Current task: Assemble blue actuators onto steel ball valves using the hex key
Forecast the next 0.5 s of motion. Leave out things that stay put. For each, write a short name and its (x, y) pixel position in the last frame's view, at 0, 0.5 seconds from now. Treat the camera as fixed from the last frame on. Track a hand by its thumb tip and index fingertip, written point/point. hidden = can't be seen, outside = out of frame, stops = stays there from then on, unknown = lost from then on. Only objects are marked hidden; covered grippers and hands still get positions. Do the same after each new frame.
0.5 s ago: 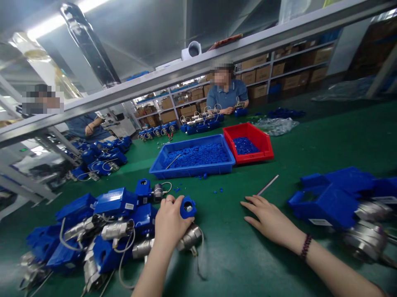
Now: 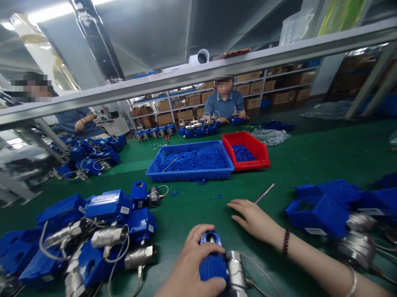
left hand: (219, 283)/(223, 252) outside/(210, 264)
right hand: (234, 214)/(226, 204) (204, 186)/(203, 185)

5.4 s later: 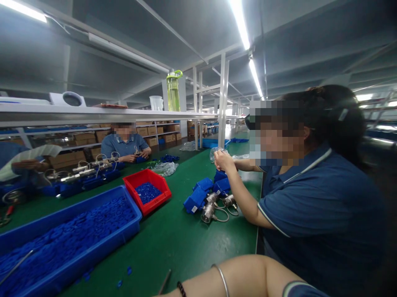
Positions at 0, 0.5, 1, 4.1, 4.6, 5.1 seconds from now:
steel L-shaped hex key: (165, 282) (171, 295) outside outside outside hidden
right hand: (191, 186)/(192, 182) outside outside (130, 272)/(120, 282) unknown

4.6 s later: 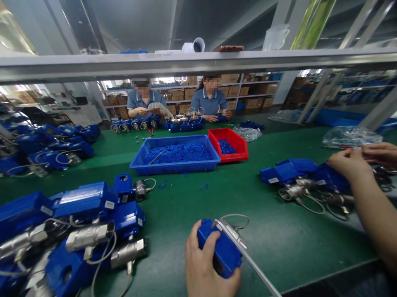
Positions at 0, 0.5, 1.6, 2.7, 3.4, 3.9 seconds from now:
blue actuator with steel ball valve: (221, 247) (218, 250) (226, 263) (226, 248) stops
steel L-shaped hex key: (185, 201) (141, 191) (134, 227) (247, 238) (228, 186) (226, 180)
left hand: (222, 265)/(216, 236) (221, 265)/(216, 236) (225, 263)/(217, 241) (227, 266)/(223, 240) (231, 266)/(217, 238) (233, 267)/(219, 240)

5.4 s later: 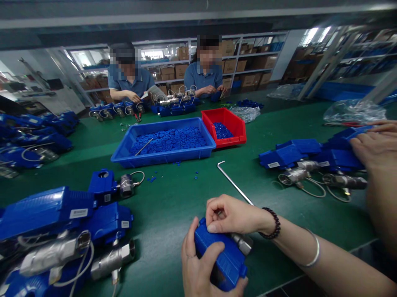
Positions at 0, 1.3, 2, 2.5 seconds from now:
blue actuator with steel ball valve: (222, 252) (217, 245) (220, 249) (220, 249)
steel L-shaped hex key: (236, 186) (239, 189) (251, 223) (252, 233)
left hand: (230, 270)/(220, 248) (217, 270)/(218, 247) (222, 279)/(221, 252) (220, 278)/(219, 252)
right hand: (206, 235)/(209, 230) (254, 201)/(255, 202) (271, 251)/(252, 231) (277, 261)/(257, 241)

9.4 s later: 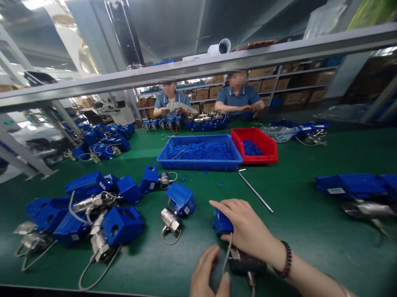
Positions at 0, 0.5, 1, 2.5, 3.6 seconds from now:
large blue actuator with steel ball valve: (230, 231) (234, 241) (231, 250) (234, 236) (233, 236)
small blue actuator with steel ball valve: (179, 203) (179, 203) (179, 203) (184, 209) (173, 213)
left hand: (222, 279)/(219, 251) (221, 266)/(208, 230) (234, 277)/(215, 238) (189, 215)/(188, 189) (173, 214)/(172, 201)
right hand: (228, 235)/(210, 204) (245, 238)/(235, 211) (251, 283)/(239, 241) (259, 216)/(251, 208) (251, 254)/(239, 215)

